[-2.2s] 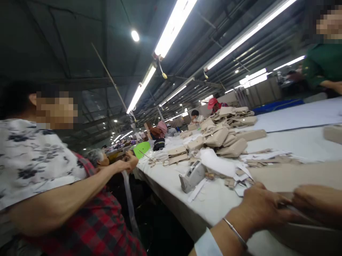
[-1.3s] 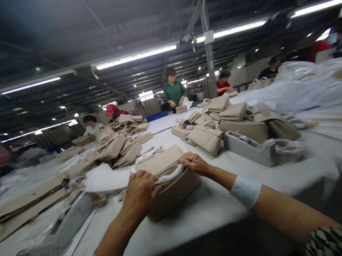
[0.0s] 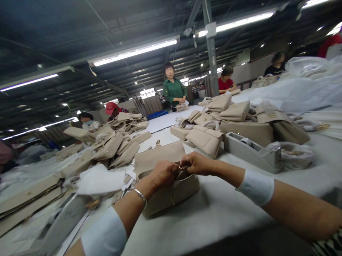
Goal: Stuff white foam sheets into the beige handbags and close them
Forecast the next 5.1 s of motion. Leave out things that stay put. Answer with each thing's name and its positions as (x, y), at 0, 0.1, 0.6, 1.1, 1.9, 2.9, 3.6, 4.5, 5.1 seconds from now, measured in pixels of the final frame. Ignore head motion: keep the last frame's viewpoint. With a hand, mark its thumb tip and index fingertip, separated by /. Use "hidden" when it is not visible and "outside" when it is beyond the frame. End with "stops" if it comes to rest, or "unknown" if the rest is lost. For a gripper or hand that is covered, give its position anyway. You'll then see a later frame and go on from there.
beige handbag: (167, 181) (167, 184) (166, 186) (167, 187) (168, 187) (169, 189) (164, 191) (165, 199) (161, 201)
left hand: (175, 173)/(176, 178) (175, 172)/(177, 175) (169, 178)/(170, 167) (170, 176)/(167, 174) (183, 169)/(179, 167) (170, 167)/(168, 171) (147, 176)/(145, 182) (139, 178)/(140, 180) (127, 189)/(127, 186)
right hand: (191, 170)/(180, 170) (191, 170)/(180, 170) (188, 170)/(180, 170) (188, 170)/(182, 169) (183, 164)/(177, 162) (188, 171)/(188, 170) (188, 180)/(193, 178) (161, 185)/(166, 181) (162, 197)/(166, 192)

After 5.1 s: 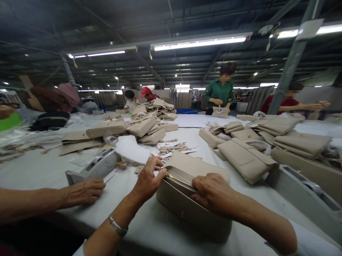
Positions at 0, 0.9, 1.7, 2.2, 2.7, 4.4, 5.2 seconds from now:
beige handbag: (193, 198) (184, 185) (182, 165) (243, 137) (246, 161) (244, 157) (244, 157)
beige handbag: (153, 137) (153, 137) (153, 137) (153, 137) (153, 137) (164, 128) (185, 184)
left hand: (164, 169)/(164, 167) (172, 174)/(172, 172) unknown
right hand: (194, 195)/(198, 191) (227, 175)/(228, 171) (216, 198)/(210, 178) (303, 132)/(300, 135) (227, 145)/(225, 143) (168, 121)/(171, 123) (211, 193)/(210, 211)

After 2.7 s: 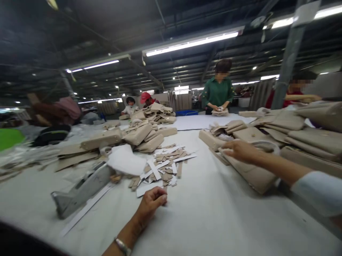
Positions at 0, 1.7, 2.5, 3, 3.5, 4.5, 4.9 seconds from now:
beige handbag: (151, 144) (161, 134) (180, 203) (190, 217) (191, 235) (184, 231) (186, 226)
right hand: (228, 151)/(225, 149) (163, 127)/(167, 128) (211, 213)/(211, 238) (261, 197)/(245, 177) (200, 215)/(203, 221) (156, 206)/(165, 208) (207, 199)/(217, 211)

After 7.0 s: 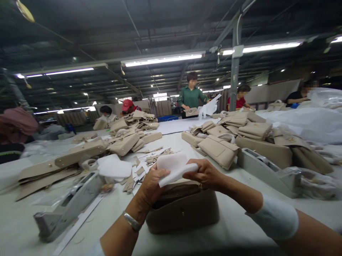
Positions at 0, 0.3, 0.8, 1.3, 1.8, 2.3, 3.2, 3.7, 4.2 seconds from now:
beige handbag: (183, 208) (183, 208) (183, 208) (183, 208) (188, 203) (187, 207) (185, 203) (185, 204) (181, 198)
white foam sheet: (175, 169) (176, 168) (179, 171) (183, 176) (184, 172) (178, 183) (174, 189) (178, 183) hidden
left hand: (172, 171)/(171, 160) (164, 166)/(172, 159) (172, 174)/(173, 165) (175, 177)/(175, 168) (171, 202)/(170, 198) (165, 200)/(167, 202) (165, 202)/(166, 206) (164, 209)/(169, 204) (164, 219)/(170, 217)
right hand: (184, 177)/(185, 175) (181, 165)/(183, 169) (185, 170)/(189, 151) (187, 171)/(188, 167) (190, 170)/(194, 167) (184, 176)/(188, 173) (193, 192)/(183, 189) (186, 183)/(178, 175) unknown

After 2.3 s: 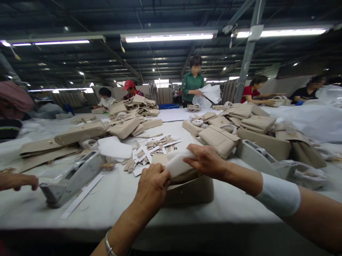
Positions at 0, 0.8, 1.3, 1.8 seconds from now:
beige handbag: (186, 186) (184, 183) (184, 184) (181, 179)
left hand: (166, 179)/(168, 181) (166, 180)/(167, 184) (165, 187)/(170, 183) (164, 195)/(170, 194)
right hand: (186, 159)/(190, 157) (194, 173)/(185, 170) (189, 165)/(180, 157) unknown

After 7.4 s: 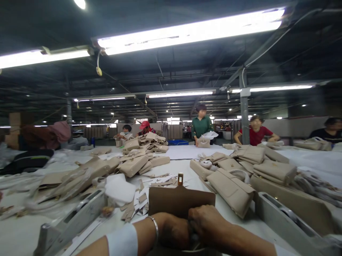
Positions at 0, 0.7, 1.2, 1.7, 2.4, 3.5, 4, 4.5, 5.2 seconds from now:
beige handbag: (182, 220) (186, 233) (182, 208) (187, 217) (181, 244) (175, 238) (167, 240) (176, 238) hidden
plastic-wrapped bag strap: (192, 235) (201, 245) (205, 241) (209, 238) (165, 234) (167, 226) (161, 233) (161, 221) hidden
left hand: (189, 252)/(191, 250) outside (207, 239)/(205, 240) (204, 248)/(196, 251) (152, 218)/(156, 214) (146, 223)/(157, 222) (139, 224)/(154, 230) (149, 237)/(154, 223) unknown
right hand: (196, 225)/(195, 227) (209, 228)/(206, 239) (207, 225)/(202, 232) (215, 229)/(207, 236) (171, 242)/(173, 240) (176, 245)/(170, 247) (156, 249)/(155, 255) (169, 228)/(171, 230) unknown

